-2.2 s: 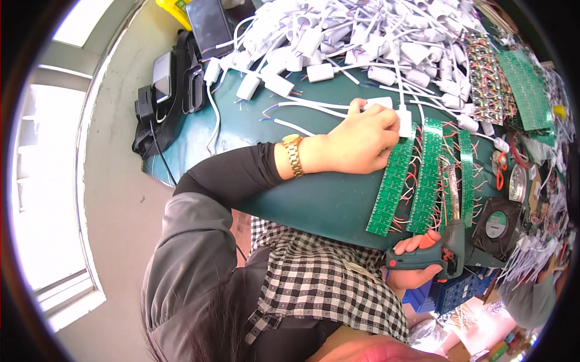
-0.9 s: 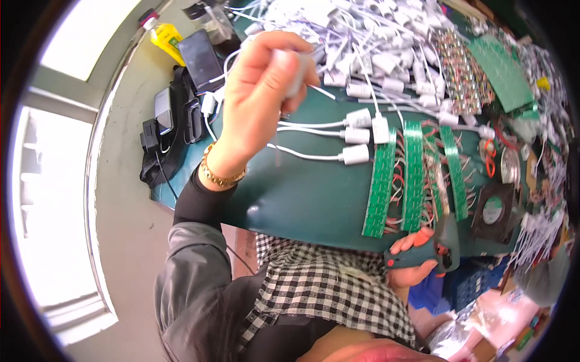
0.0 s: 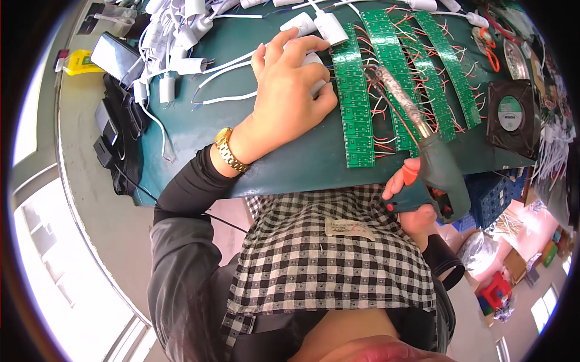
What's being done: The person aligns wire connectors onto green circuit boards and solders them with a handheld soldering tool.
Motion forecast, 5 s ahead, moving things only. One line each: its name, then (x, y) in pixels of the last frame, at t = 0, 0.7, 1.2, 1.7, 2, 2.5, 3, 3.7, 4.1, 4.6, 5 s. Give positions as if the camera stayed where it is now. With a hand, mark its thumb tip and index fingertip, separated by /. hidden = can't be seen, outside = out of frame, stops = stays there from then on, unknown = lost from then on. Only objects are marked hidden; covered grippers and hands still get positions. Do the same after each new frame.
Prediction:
dark green soldering gun: (437, 167) (427, 167) (414, 176) (412, 174) (423, 180) (439, 167) (432, 170) (426, 172) (424, 163) (418, 161) (427, 162)
left hand: (319, 84)/(322, 80) (324, 83)/(321, 81) (323, 74)/(324, 69) (329, 82)/(323, 76) (329, 84)/(321, 80) (328, 88)/(324, 79) (321, 107)/(315, 86) (316, 82)/(317, 79) (320, 81)/(324, 75) stops
right hand: (436, 214)/(405, 156) (416, 212)/(398, 155) (397, 223)/(386, 171) (382, 217)/(386, 183) (399, 224)/(394, 170) (426, 212)/(409, 156) (420, 218)/(403, 157) (414, 223)/(392, 163) (409, 208)/(394, 161) (397, 208)/(393, 173) (411, 212)/(400, 156)

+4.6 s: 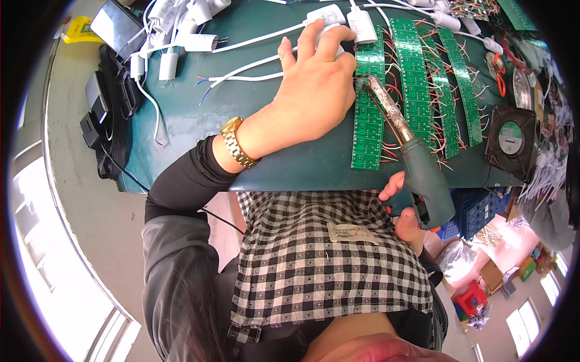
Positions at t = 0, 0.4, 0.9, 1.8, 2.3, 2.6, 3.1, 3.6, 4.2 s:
dark green soldering gun: (423, 172) (432, 174) (440, 186) (460, 187) (456, 192) (455, 187) (462, 187) (466, 193) (464, 194)
white socket connector with cable: hidden hidden hidden (334, 80) (348, 58) stops
white socket connector with cable: hidden hidden hidden hidden hidden hidden (308, 103) (305, 92) (301, 89)
left hand: (340, 78)/(341, 69) (339, 77)/(340, 69) (341, 74)/(343, 66) (283, 81)/(302, 71) outside outside (218, 102)/(219, 100) (303, 109)/(320, 95) (307, 97)/(312, 91)
right hand: (400, 216)/(395, 180) (414, 220)/(405, 164) (425, 224)/(411, 164) (450, 217)/(432, 164) (445, 218)/(433, 168) (444, 217)/(429, 166) (453, 223)/(435, 167) (454, 230)/(441, 170) (450, 234)/(438, 171)

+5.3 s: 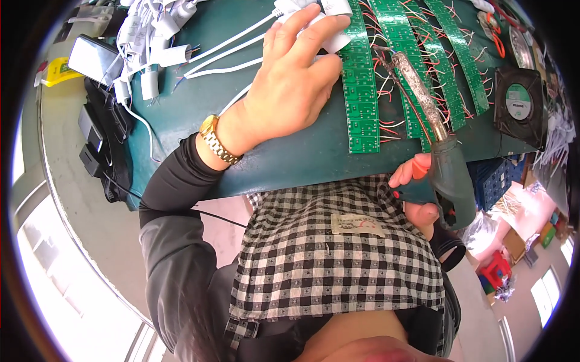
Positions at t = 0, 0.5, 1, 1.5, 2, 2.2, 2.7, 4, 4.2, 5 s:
dark green soldering gun: (449, 169) (434, 181) (425, 177) (444, 184) (445, 180) (444, 179) (442, 177) (433, 177) (438, 178) (424, 172)
left hand: (326, 78)/(328, 68) (321, 69)/(319, 66) (321, 72)/(321, 66) (329, 70)/(326, 63) (331, 53)/(331, 41) (340, 63)/(337, 57) (330, 59)/(326, 56) (333, 68)/(326, 56) (332, 66)/(326, 53) (321, 64)/(323, 54)
right hand: (435, 223)/(416, 152) (403, 201)/(399, 187) (398, 227)/(393, 182) (413, 195)/(401, 182) (412, 188)/(414, 165) (424, 224)/(411, 162) (427, 229)/(409, 162) (406, 219)/(398, 163) (414, 231)/(408, 165) (403, 223)/(387, 168)

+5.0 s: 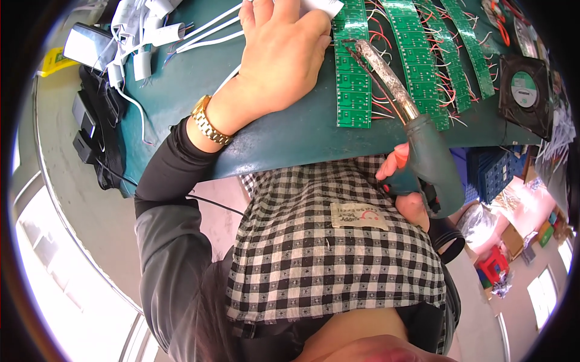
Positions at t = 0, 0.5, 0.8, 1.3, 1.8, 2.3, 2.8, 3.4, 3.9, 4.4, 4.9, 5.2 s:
dark green soldering gun: (430, 152) (424, 143) (431, 151) (432, 153) (426, 158) (453, 160) (483, 145) (485, 150) (482, 157) (485, 160) stops
left hand: (320, 37)/(323, 26) (325, 36)/(319, 28) (325, 37)/(319, 27) (327, 35)/(323, 23) (332, 25)/(329, 13) (334, 30)/(330, 16) (344, 55)/(339, 42) outside unknown
right hand: (407, 206)/(390, 149) (400, 193)/(386, 164) (410, 203)/(393, 154) (412, 208)/(394, 151) (400, 204)/(395, 162) (436, 214)/(423, 137) (473, 193)/(451, 125) (478, 185)/(456, 125) (469, 196)/(452, 124) (472, 197)/(456, 128) (469, 208)/(456, 135) (471, 210)/(458, 135)

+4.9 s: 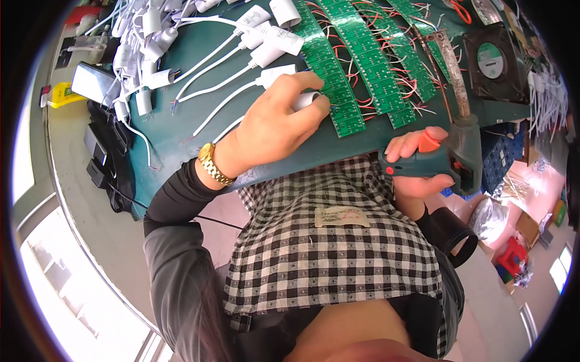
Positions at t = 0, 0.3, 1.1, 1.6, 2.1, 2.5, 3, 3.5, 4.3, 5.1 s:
dark green soldering gun: (463, 148) (465, 145) (423, 169) (418, 167) (428, 173) (437, 177) (412, 164) (437, 172) (436, 150) (456, 163)
white socket connector with cable: (305, 101) (304, 99) (299, 93) (308, 92) hidden hidden hidden hidden (304, 91) (285, 78)
left hand: (316, 116)/(326, 105) (310, 101)/(316, 93) (299, 89)/(299, 85) (300, 88)/(303, 83) (303, 87)/(306, 82) (302, 86)/(306, 79) (301, 88)/(306, 78) (302, 85)/(307, 75) (274, 110)/(279, 83) unknown
right hand: (455, 195)/(428, 126) (458, 195)/(429, 125) (394, 175)/(385, 177) (396, 186)/(390, 177) (397, 198)/(395, 183) (396, 191)/(399, 190) (389, 208)/(387, 170) (402, 177)/(397, 167) (426, 192)/(416, 136) (444, 198)/(437, 146)

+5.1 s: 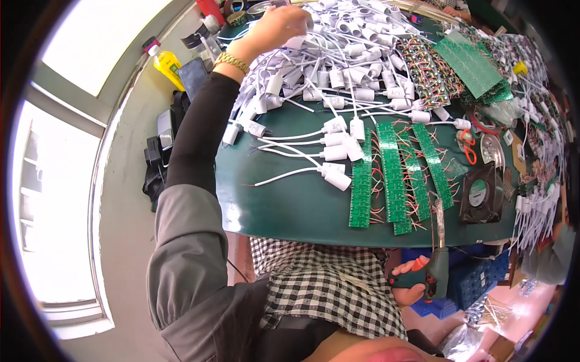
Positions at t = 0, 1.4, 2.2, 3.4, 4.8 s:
dark green soldering gun: (437, 267) (417, 261) (415, 276) (402, 277) (409, 278)
white socket connector with cable: (305, 24) (344, 207) hidden hidden hidden
left hand: (298, 26)/(306, 18) (349, 203)/(351, 198) (346, 199)/(348, 198) (355, 185)/(356, 181) (350, 200)/(353, 190)
right hand: (423, 290)/(425, 256) (405, 286)/(398, 250) (389, 278)/(387, 282) (391, 276)/(385, 282) (377, 296)/(385, 285)

